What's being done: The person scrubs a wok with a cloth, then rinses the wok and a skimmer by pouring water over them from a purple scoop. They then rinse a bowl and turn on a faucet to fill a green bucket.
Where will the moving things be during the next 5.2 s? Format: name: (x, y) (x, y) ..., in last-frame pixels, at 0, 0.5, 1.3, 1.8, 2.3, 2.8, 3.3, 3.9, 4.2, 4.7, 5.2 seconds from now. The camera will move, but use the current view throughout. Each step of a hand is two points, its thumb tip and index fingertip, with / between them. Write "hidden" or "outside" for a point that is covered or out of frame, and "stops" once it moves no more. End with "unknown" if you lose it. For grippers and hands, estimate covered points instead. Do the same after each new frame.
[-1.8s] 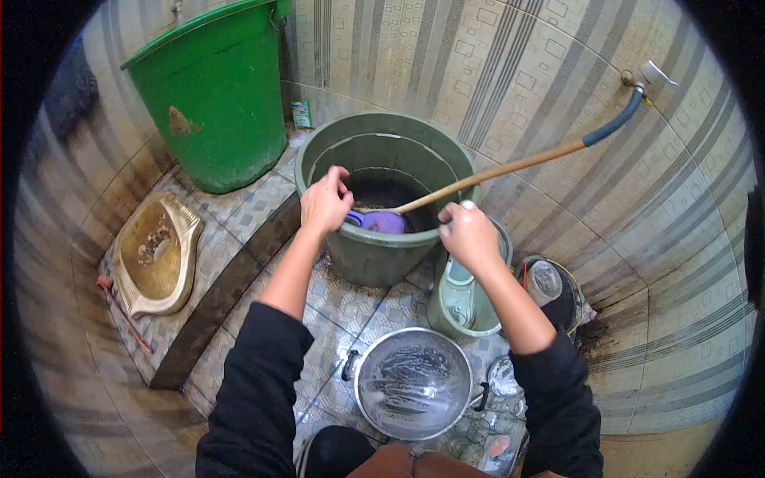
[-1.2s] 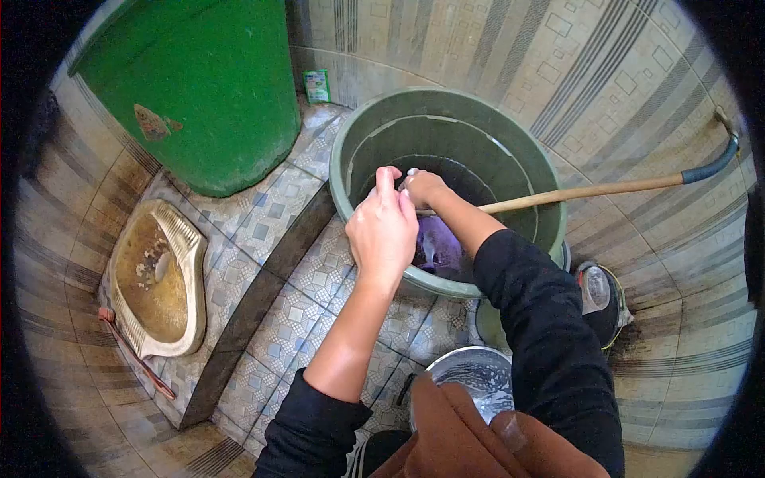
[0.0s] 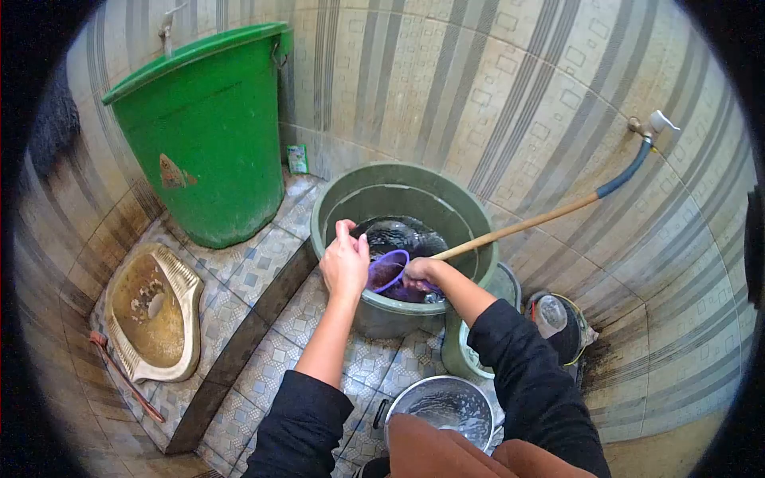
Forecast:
purple plastic scoop: (394, 275) (492, 249) (458, 360) (472, 361) (476, 364) (564, 391) (590, 388) (553, 314) (414, 255) (396, 276) (514, 304)
metal wok with black handles: (440, 416) (440, 416) (440, 416) (440, 416) (440, 416) (446, 423) (488, 434) (452, 429) (417, 420) (414, 411) (441, 428)
left hand: (363, 237)/(351, 228) (452, 302)/(445, 291) (464, 413)/(469, 400) (436, 387)/(445, 385) (394, 404)/(380, 392) (408, 401)/(400, 405) (484, 405)/(476, 418) (448, 413)/(442, 421) (371, 408)/(372, 419) (354, 412)/(354, 413) (389, 442)/(380, 438)
right hand: (404, 282)/(406, 285) (492, 301)/(494, 301) (445, 410)/(450, 400) (455, 405)/(460, 395) (469, 414)/(473, 408) (554, 438)/(555, 433) (569, 432)/(570, 428) (549, 365)/(552, 344) (425, 275)/(426, 272) (407, 271)/(418, 274) (571, 282)/(559, 301)

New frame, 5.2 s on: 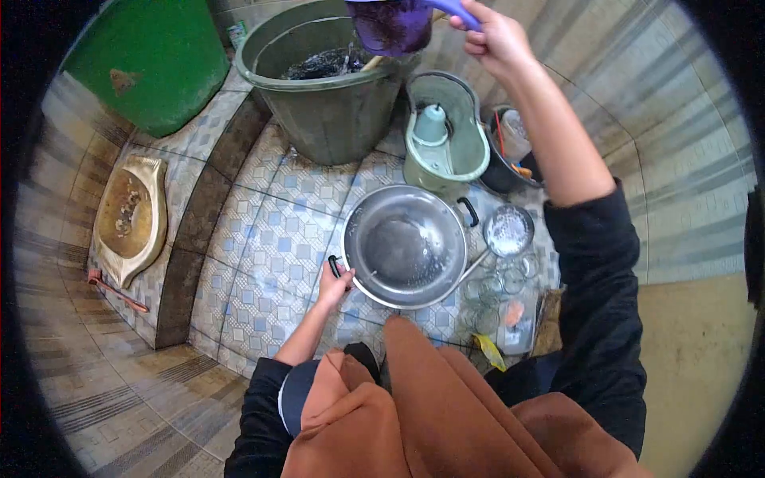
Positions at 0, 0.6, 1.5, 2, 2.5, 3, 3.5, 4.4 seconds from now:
purple plastic scoop: (392, 22) (496, 244) (453, 253) (445, 265) (461, 270) (443, 261) (508, 213) (502, 217)
left hand: (350, 270)/(341, 266) (388, 282)/(385, 264) (400, 272)/(395, 248) (385, 265)/(383, 247) (425, 265)/(423, 247) (419, 260)/(415, 245) (412, 273)/(412, 255) (409, 273)/(409, 256)
right hand: (465, 2)/(456, 20) (510, 257)/(519, 255) (465, 303)/(478, 290) (462, 308)/(474, 296) (469, 325)/(481, 319) (466, 326)/(473, 321) (517, 278)/(530, 272) (514, 277)/(526, 273)

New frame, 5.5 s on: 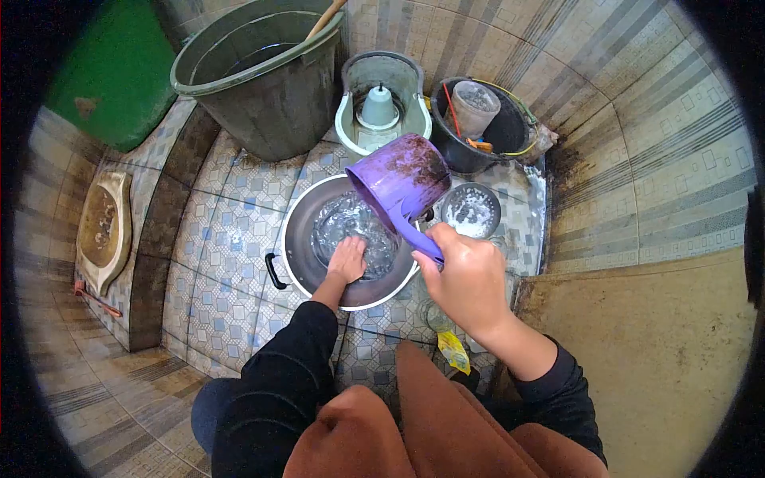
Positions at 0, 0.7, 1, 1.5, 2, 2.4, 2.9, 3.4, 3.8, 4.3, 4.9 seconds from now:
purple plastic scoop: (399, 179) (462, 133) (521, 139) (578, 147) (566, 130) outside (241, 61) (241, 60) outside (432, 118) (441, 220)
metal wok with black handles: (351, 241) (351, 241) (356, 243) (388, 239) (397, 246) (269, 230) (219, 188) (180, 157) (183, 167) (373, 275) (379, 247)
left hand: (362, 262)/(364, 242) (271, 243)/(263, 222) (276, 215)/(275, 231) (315, 190)/(313, 206) (367, 176)/(368, 189) (231, 196)/(241, 202) (216, 173)/(220, 179) (203, 164)/(201, 174) (209, 168)/(207, 182) (281, 217)/(282, 236) (285, 245)/(283, 245)
right hand: (426, 255)/(441, 246) (472, 224)/(489, 212) (539, 193)/(552, 178) (595, 189)/(602, 174) (598, 156)/(595, 159) outside (260, 64)/(264, 64) (252, 61)/(261, 63) outside/(283, 1) (492, 130)/(483, 141) (455, 241)/(465, 230)

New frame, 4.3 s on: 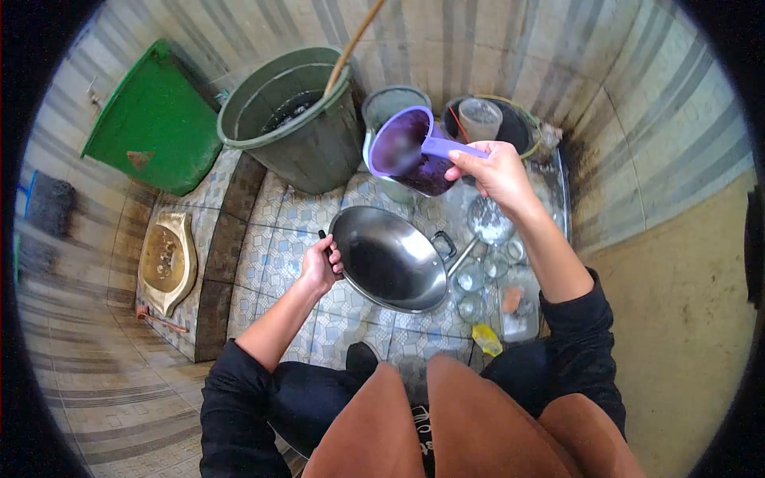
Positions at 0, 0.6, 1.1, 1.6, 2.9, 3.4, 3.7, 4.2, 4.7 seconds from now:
purple plastic scoop: (414, 152) (445, 222) (422, 246) (398, 251) (468, 137) (499, 140) (472, 137) (272, 82) (270, 124)
metal wok with black handles: (387, 259) (406, 249) (396, 249) (396, 249) (416, 251) (455, 248) (423, 246) (186, 229) (204, 218)
left hand: (328, 235)/(330, 249) (335, 261)/(333, 261) (389, 304)/(388, 290) (406, 293)/(402, 276) (345, 275)/(349, 276) (390, 200)/(383, 206) (328, 184)/(318, 180) (244, 229)/(235, 212) (251, 214)/(242, 202)
right hand: (455, 151)/(454, 159) (457, 236)/(466, 227) (432, 274)/(441, 260) (416, 298)/(425, 290) (500, 196)/(504, 183) (521, 191)/(524, 173) (495, 161)/(499, 158) (273, 106)/(281, 101) (277, 128)/(286, 127)

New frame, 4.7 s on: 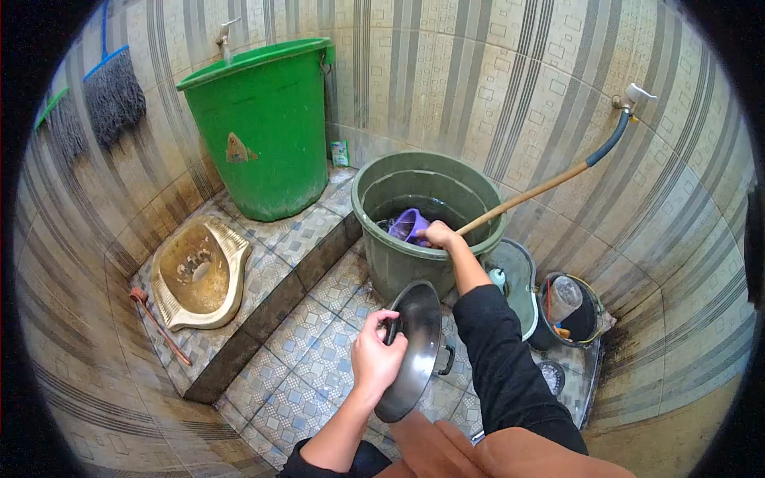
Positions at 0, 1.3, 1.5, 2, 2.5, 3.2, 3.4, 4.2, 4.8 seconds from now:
purple plastic scoop: (410, 226) (571, 279) (565, 274) (586, 261) (599, 289) (623, 334) (622, 345) (619, 355) (567, 219)
metal wok with black handles: (409, 350) (577, 414) (573, 412) (560, 401) (537, 399) (544, 402) (546, 404) (572, 408) (528, 395)
left hand: (399, 337)/(392, 317) (541, 397)/(553, 396) (545, 388)/(556, 387) (548, 356)/(557, 352) (547, 335)/(546, 326) (549, 330)/(539, 325) (539, 333)/(532, 330) (519, 390)/(536, 385) (477, 367)/(477, 369)
right hand: (417, 235)/(422, 237) (536, 353)/(543, 339) (532, 344)/(539, 332) (571, 337)/(575, 325) (587, 364)/(592, 353) (607, 384)/(605, 378) (611, 393)/(611, 386) (615, 401)/(613, 387) (567, 294)/(569, 275)

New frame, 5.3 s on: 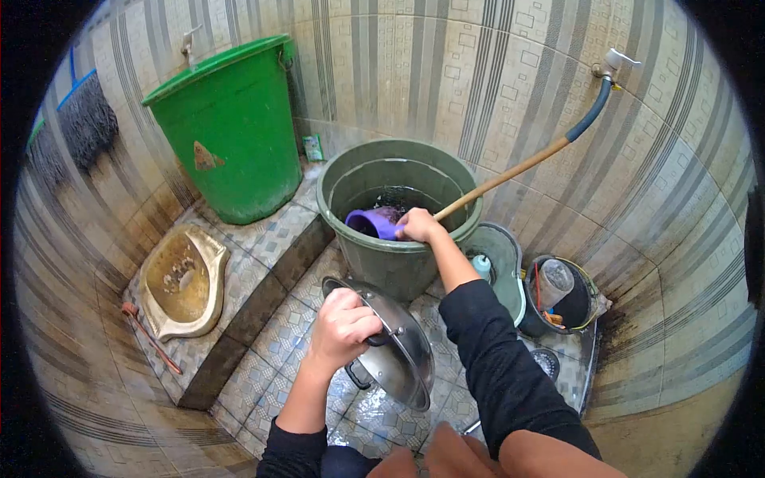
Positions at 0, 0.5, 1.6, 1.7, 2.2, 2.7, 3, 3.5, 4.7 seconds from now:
purple plastic scoop: (374, 225) (438, 182) (564, 330) (560, 341) (560, 341) (585, 352) (593, 359) (617, 312) (459, 176)
metal wok with black handles: (388, 344) (450, 355) (334, 372) (307, 372) (269, 381) (274, 389) stops
metal skimmer: (543, 364) (543, 364) (543, 364) (543, 364) (543, 364) (543, 364) (538, 374) (531, 380) (475, 377)
left hand: (373, 331)/(371, 330) (438, 344)/(439, 344) (280, 381)/(276, 383) (264, 397)/(260, 400) (259, 424)/(260, 426) (452, 409)/(458, 397) (483, 417)/(480, 407) (487, 399)/(479, 401) (438, 406)/(434, 408)
right hand: (398, 230)/(400, 228) (439, 276)/(435, 245) (581, 390)/(577, 372) (579, 401)/(574, 384) (573, 402)/(568, 384) (590, 388)/(589, 380) (592, 386)/(589, 387) (614, 359)/(615, 349) (486, 208)/(476, 206)

